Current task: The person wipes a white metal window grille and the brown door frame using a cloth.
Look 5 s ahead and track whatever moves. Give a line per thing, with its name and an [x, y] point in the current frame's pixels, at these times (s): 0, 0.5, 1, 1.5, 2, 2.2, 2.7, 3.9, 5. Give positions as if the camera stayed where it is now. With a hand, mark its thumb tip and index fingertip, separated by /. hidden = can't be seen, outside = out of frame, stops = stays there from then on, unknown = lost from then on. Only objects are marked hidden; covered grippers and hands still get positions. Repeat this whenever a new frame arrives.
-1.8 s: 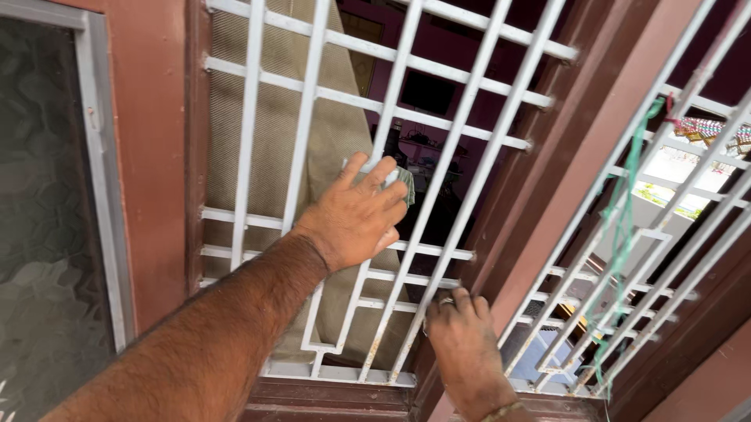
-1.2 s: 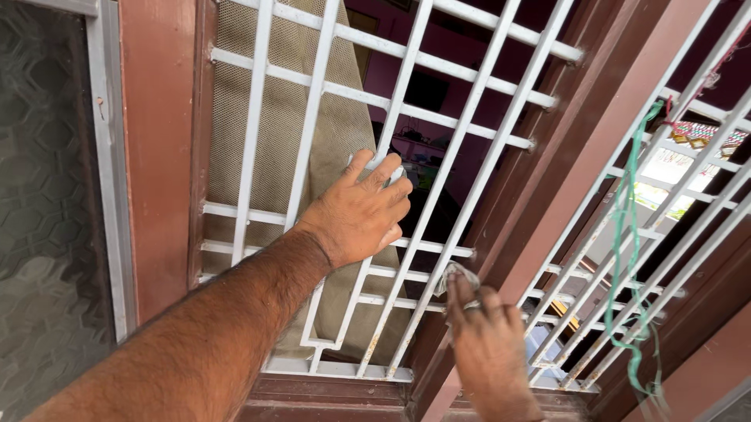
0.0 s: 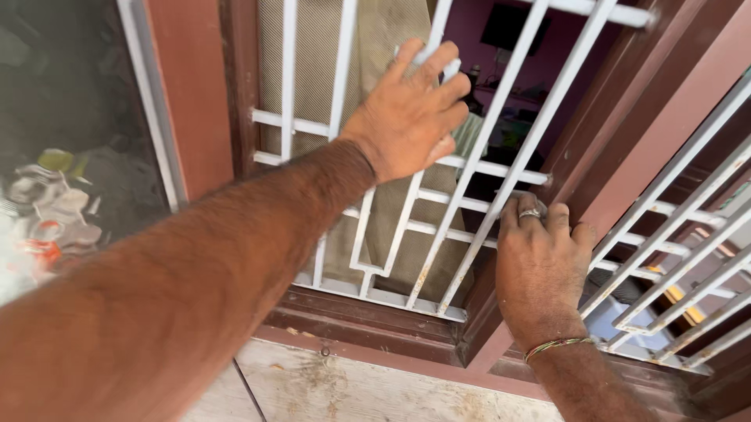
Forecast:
crumpled off-white cloth: [537, 207] [496, 216] [435, 204] [412, 238] [392, 234] [394, 233] [381, 240] [261, 173] [251, 192]
left hand: [449, 140]/[449, 109] [431, 158]/[441, 127] [419, 161]/[433, 131] [411, 155]/[423, 130] [419, 153]/[428, 124] [413, 155]/[423, 126] [411, 162]/[414, 134] [262, 192]/[229, 171] [260, 217]/[227, 186]
right hand: [523, 243]/[522, 204] [513, 253]/[508, 231] [409, 257]/[425, 225] [392, 256]/[400, 248] [393, 261]/[387, 220] [396, 253]/[390, 228] [386, 264]/[374, 238] [561, 95]/[564, 81] [520, 123]/[516, 100]

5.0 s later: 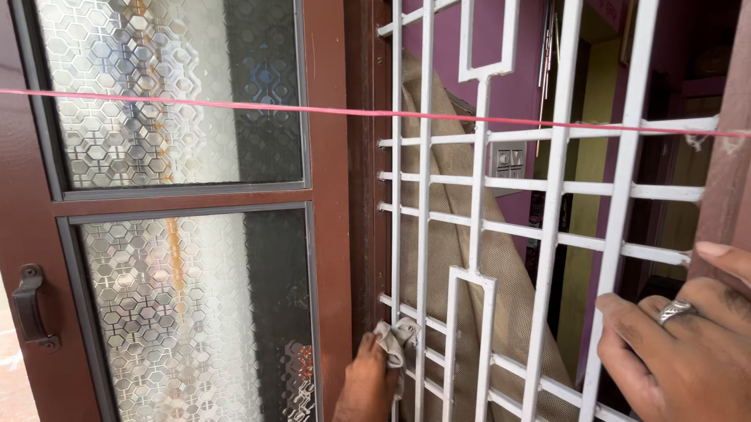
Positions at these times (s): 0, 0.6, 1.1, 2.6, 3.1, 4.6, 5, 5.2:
crumpled off-white cloth: [395, 342] [394, 311] [387, 334] [385, 327] [389, 286] [423, 303] [403, 322] [400, 321]
left hand: [395, 364]/[382, 334] [370, 331]/[377, 295] [364, 360]/[368, 342] [349, 334]/[369, 311] [360, 270]/[366, 260] [401, 293]/[407, 286] [380, 307]/[390, 292] [373, 310]/[383, 281]
right hand: [627, 330]/[616, 303] [618, 326]/[610, 300] [508, 297]/[513, 272] [442, 256]/[440, 225] [439, 269]/[440, 229] unknown

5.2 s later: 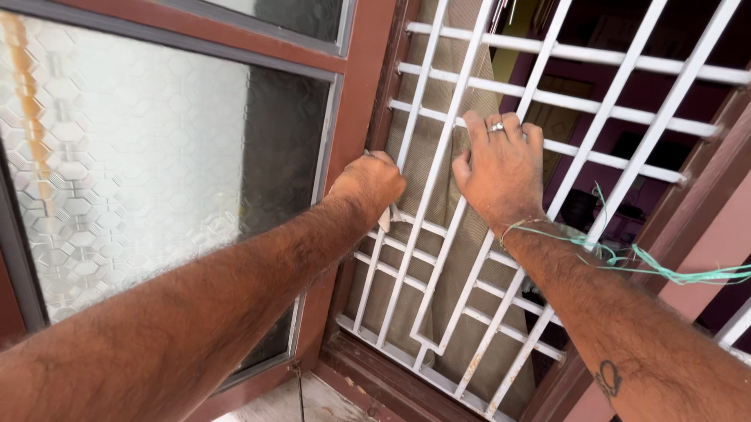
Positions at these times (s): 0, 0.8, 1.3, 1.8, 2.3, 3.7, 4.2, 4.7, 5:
crumpled off-white cloth: [385, 216] [389, 193] [391, 230] [417, 172] [398, 207] [550, 153] [632, 266] [663, 156] [605, 310]
left hand: [356, 204]/[368, 175] [362, 179]/[375, 160] [376, 218]/[388, 204] [395, 161]/[413, 134] [388, 185]/[401, 171] [532, 170]/[540, 128] [529, 160]/[554, 97] [513, 180]/[551, 137] [510, 179]/[532, 144]
right hand: [469, 154]/[474, 119] [469, 149]/[476, 111] [474, 148]/[480, 105] [476, 151]/[476, 109] [470, 148]/[474, 106] [568, 150]/[563, 100] [632, 303]/[613, 233] [703, 173]/[685, 123] [595, 348]/[593, 309]

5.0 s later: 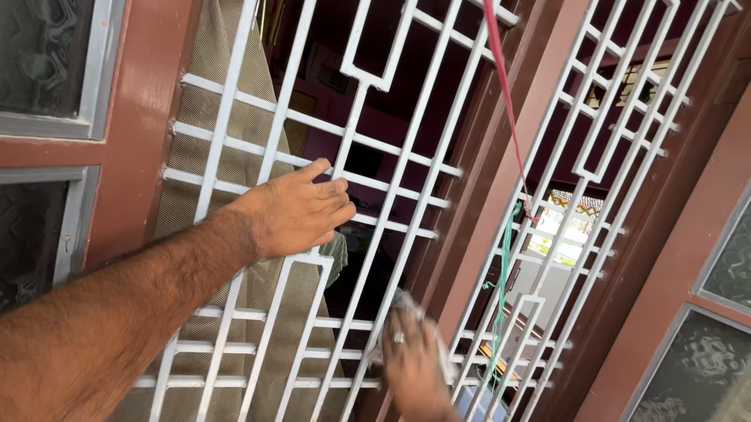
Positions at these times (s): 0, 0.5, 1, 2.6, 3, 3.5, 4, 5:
crumpled off-white cloth: [401, 322] [373, 406] outside outside outside outside outside outside
left hand: [330, 239]/[344, 205] [337, 244]/[338, 209] [335, 237]/[329, 205] [348, 279]/[376, 245] [327, 352]/[358, 325] [328, 354]/[359, 327] [328, 354]/[360, 327] [323, 358]/[355, 328]
right hand: [402, 356]/[394, 324] outside/[364, 414] outside outside outside outside outside outside

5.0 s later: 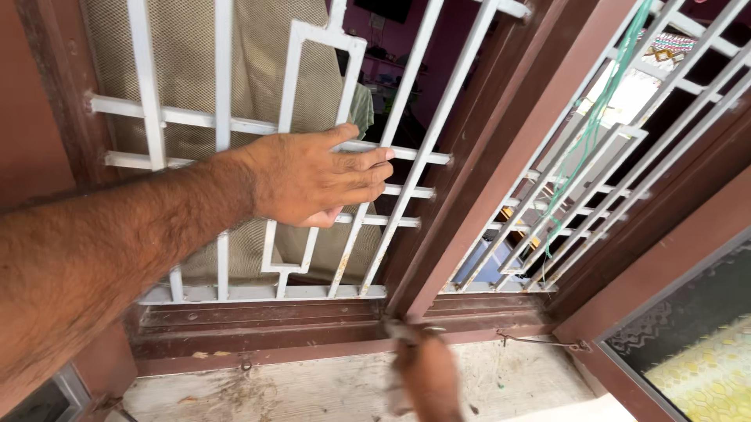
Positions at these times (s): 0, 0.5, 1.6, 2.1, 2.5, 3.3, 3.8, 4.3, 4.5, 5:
crumpled off-white cloth: [401, 333] [406, 357] [408, 338] [426, 305] [427, 319] [444, 307] [449, 306] [424, 317] [488, 311] [497, 312]
left hand: [339, 215]/[379, 181] [353, 228]/[396, 195] [512, 168]/[524, 80] [511, 167]/[529, 82] [505, 165]/[524, 79] [508, 164]/[521, 83] [506, 167]/[522, 86] [508, 170]/[524, 88] [504, 169]/[519, 87] [501, 169]/[517, 87]
right hand: [402, 344]/[396, 332] [425, 331]/[418, 331] [428, 315]/[422, 300] [427, 313]/[421, 299] [428, 317]/[418, 309] [458, 337]/[448, 309] [461, 343]/[459, 320] [449, 339]/[432, 319] [497, 337]/[487, 327] [505, 340]/[505, 329]

